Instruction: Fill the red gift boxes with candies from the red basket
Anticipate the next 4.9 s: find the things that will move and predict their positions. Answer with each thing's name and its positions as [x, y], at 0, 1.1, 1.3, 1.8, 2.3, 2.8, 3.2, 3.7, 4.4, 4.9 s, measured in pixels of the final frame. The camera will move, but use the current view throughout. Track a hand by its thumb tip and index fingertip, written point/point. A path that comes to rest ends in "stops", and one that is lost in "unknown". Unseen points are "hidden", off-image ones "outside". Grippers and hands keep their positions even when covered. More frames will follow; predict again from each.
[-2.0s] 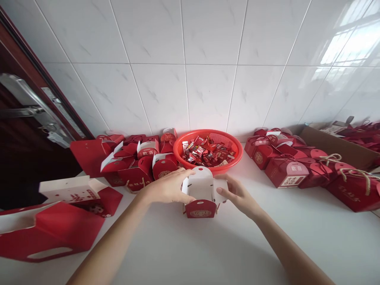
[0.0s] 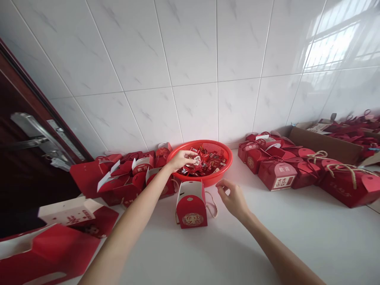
handful of small red wrapped candies: [195, 159] [225, 180] [225, 180] [225, 180] [225, 181] [228, 179] [225, 182] stops
left hand: [197, 163]/[199, 156] [194, 165]/[197, 164] [199, 166]/[198, 166] [201, 156]/[198, 161] [210, 167]/[213, 166] [198, 169]/[204, 168] [191, 180]/[199, 176] [194, 173]/[196, 172] [198, 162]/[200, 158] [193, 169]/[201, 165]
right hand: [219, 188]/[216, 190] [223, 177]/[221, 181] [222, 177]/[221, 181] [222, 177]/[221, 181] [226, 172]/[222, 179] [225, 176]/[225, 180] [220, 185]/[222, 183] [220, 179]/[218, 177] [219, 181]/[217, 178] [222, 176]/[220, 179]

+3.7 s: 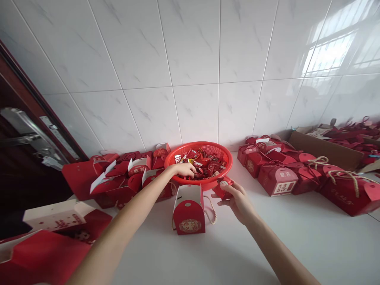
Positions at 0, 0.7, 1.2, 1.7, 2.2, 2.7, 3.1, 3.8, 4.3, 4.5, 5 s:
handful of small red wrapped candies: [223, 188] [222, 187] [224, 186] [225, 186] [224, 186] [228, 185] [227, 183] [228, 183] [228, 183] [227, 182] [220, 191]
left hand: [193, 176]/[195, 174] [197, 164]/[199, 160] [191, 171]/[200, 168] [205, 164]/[194, 167] [208, 158]/[208, 160] [197, 163]/[194, 166] [224, 172]/[225, 173] [195, 177]/[192, 174] [212, 175]/[216, 166] [210, 178]/[217, 173] [197, 184]/[218, 176]
right hand: [220, 183]/[218, 181] [219, 185]/[217, 182] [222, 180]/[219, 183] [223, 180]/[221, 183] [224, 182]/[220, 175] [225, 182]/[221, 176] [227, 176]/[222, 180] [225, 179]/[223, 182] [228, 176]/[222, 177] [229, 176]/[219, 175] [220, 191]/[212, 189]

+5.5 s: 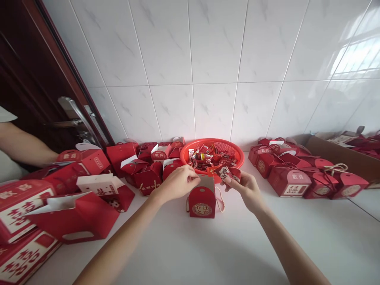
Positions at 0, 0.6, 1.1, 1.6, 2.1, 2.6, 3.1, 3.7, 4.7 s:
small red gift box with round gold emblem and ribbon handles: [202, 199] [203, 199] [204, 204] [204, 206] [205, 207] [205, 205] [205, 206] [207, 203] [208, 206]
handful of small red wrapped candies: [228, 174] [213, 164] [206, 164] [203, 178] [206, 182] [207, 204] hidden hidden hidden
left hand: [200, 180]/[201, 185] [203, 198]/[200, 179] [204, 202]/[203, 179] [203, 203]/[203, 181] [204, 204]/[206, 178] [204, 203]/[201, 178] [204, 197]/[207, 184] [206, 189]/[212, 182] [206, 198]/[207, 193]
right hand: [225, 177]/[224, 179] [204, 171]/[210, 171] [198, 169]/[207, 172] [198, 186]/[202, 182] [205, 183]/[206, 185] [212, 172]/[210, 174] [214, 192]/[212, 191] [211, 197]/[208, 180] [224, 188]/[224, 189]

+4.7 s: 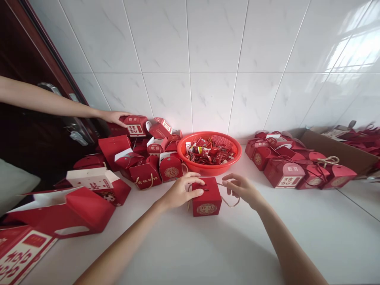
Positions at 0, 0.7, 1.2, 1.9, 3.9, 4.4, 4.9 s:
small red gift box with round gold emblem and ribbon handles: [206, 198] [206, 198] [211, 191] [249, 200] hidden hidden hidden
left hand: [204, 191]/[205, 186] [199, 173]/[202, 165] [227, 156]/[231, 148] [241, 195]/[237, 179] [177, 173]/[182, 170] unknown
right hand: [222, 181]/[222, 182] [215, 178]/[215, 176] unknown

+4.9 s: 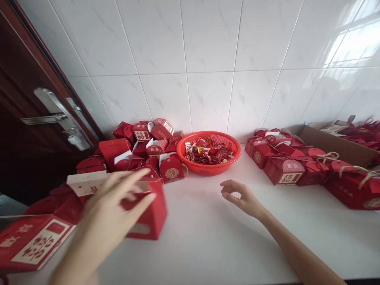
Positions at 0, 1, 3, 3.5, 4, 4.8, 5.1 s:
right hand: [223, 194]/[220, 189] [218, 197]/[219, 192] [229, 183]/[234, 196] stops

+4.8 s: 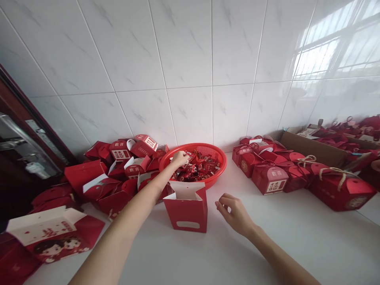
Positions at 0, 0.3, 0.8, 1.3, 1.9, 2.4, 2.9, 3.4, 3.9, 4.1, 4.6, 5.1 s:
bunch of red candy packets with yellow label: hidden hidden [221, 167] [230, 180] [233, 183] [230, 187] [232, 186] stops
left hand: [189, 158]/[185, 160] [200, 160]/[195, 160] [213, 171]/[219, 163] [218, 180]/[223, 174] [215, 162]/[219, 172] [218, 177]/[221, 168] [212, 170]/[214, 166] [193, 171]/[196, 171] [204, 178]/[209, 170] [203, 178]/[204, 172] [205, 160]/[202, 160] [194, 157]/[191, 159]
right hand: [216, 200]/[222, 215] [216, 200]/[222, 214] [236, 178]/[226, 179] [228, 185]/[231, 181] [233, 184]/[228, 180] [228, 188]/[223, 180] [230, 184]/[228, 180] [233, 183]/[231, 181] stops

